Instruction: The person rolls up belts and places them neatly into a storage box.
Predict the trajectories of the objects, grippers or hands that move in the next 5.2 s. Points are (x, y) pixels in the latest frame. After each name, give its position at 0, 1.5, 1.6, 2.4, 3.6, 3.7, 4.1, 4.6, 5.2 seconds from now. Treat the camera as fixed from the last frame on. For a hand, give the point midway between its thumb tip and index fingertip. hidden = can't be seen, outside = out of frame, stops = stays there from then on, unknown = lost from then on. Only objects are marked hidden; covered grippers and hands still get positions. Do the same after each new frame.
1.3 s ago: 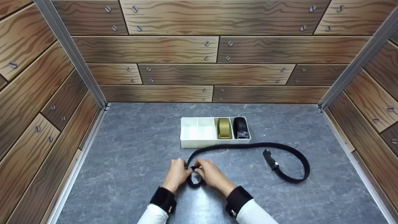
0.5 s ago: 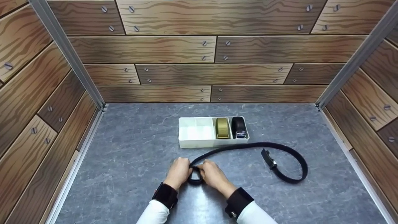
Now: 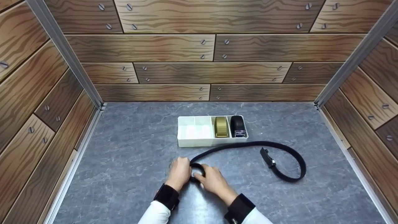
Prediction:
black belt with silver buckle: (244, 144) (236, 146) (234, 146) (225, 147) stops
right hand: (202, 171) (207, 168) (206, 167) (205, 169) (283, 165) (286, 164) (290, 160) (275, 154) (205, 176)

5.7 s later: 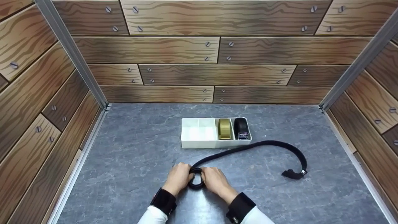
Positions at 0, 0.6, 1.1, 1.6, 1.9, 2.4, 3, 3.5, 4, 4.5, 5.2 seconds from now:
black belt with silver buckle: (226, 152) (223, 153) (218, 154) (216, 154) (215, 155) (212, 154) (210, 154) (209, 154) (207, 154) (205, 155) (203, 157)
left hand: (197, 175) (199, 174) (200, 174) (200, 172) (200, 172) (199, 171) (201, 170) stops

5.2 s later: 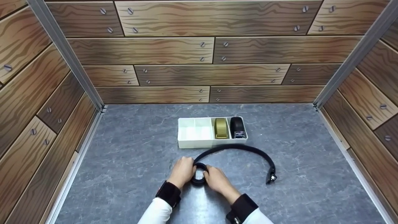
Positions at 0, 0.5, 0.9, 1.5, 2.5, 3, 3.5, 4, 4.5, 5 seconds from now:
right hand: (210, 170) (209, 168) (212, 172) (208, 166) (208, 169) (209, 171) (208, 173) (210, 171) (211, 171) (234, 160)

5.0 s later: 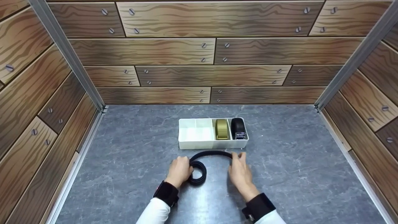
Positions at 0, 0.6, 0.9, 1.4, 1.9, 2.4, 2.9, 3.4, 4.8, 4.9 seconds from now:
right hand: (235, 161) (240, 167) (248, 165) (248, 165) (221, 170) (210, 173) stops

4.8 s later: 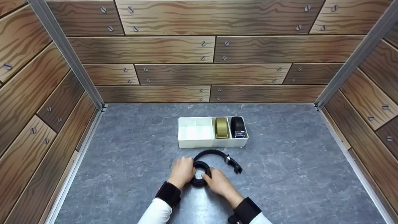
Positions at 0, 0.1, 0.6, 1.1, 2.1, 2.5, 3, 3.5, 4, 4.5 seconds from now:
black belt with silver buckle: (201, 165) (201, 165) (201, 165) (200, 166) (201, 169) (202, 170) (202, 171) (202, 173) (202, 173) (203, 166)
left hand: (199, 168) (199, 168) (198, 168) (199, 168) (202, 171) (202, 172) (203, 173) (202, 173) (203, 165) (204, 157)
right hand: (209, 174) (210, 173) (210, 171) (210, 173) (212, 168) (214, 176) (213, 173) (214, 174) (216, 160) (210, 162)

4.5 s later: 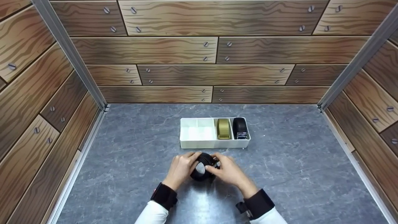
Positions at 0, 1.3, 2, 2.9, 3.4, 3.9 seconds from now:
black belt with silver buckle: (205, 167) (202, 162) (208, 127) (206, 125) (208, 126) hidden
left hand: (206, 158) (203, 152) (198, 150) (198, 153) (199, 153) unknown
right hand: (212, 163) (210, 155) (217, 125) (211, 125) (210, 130) unknown

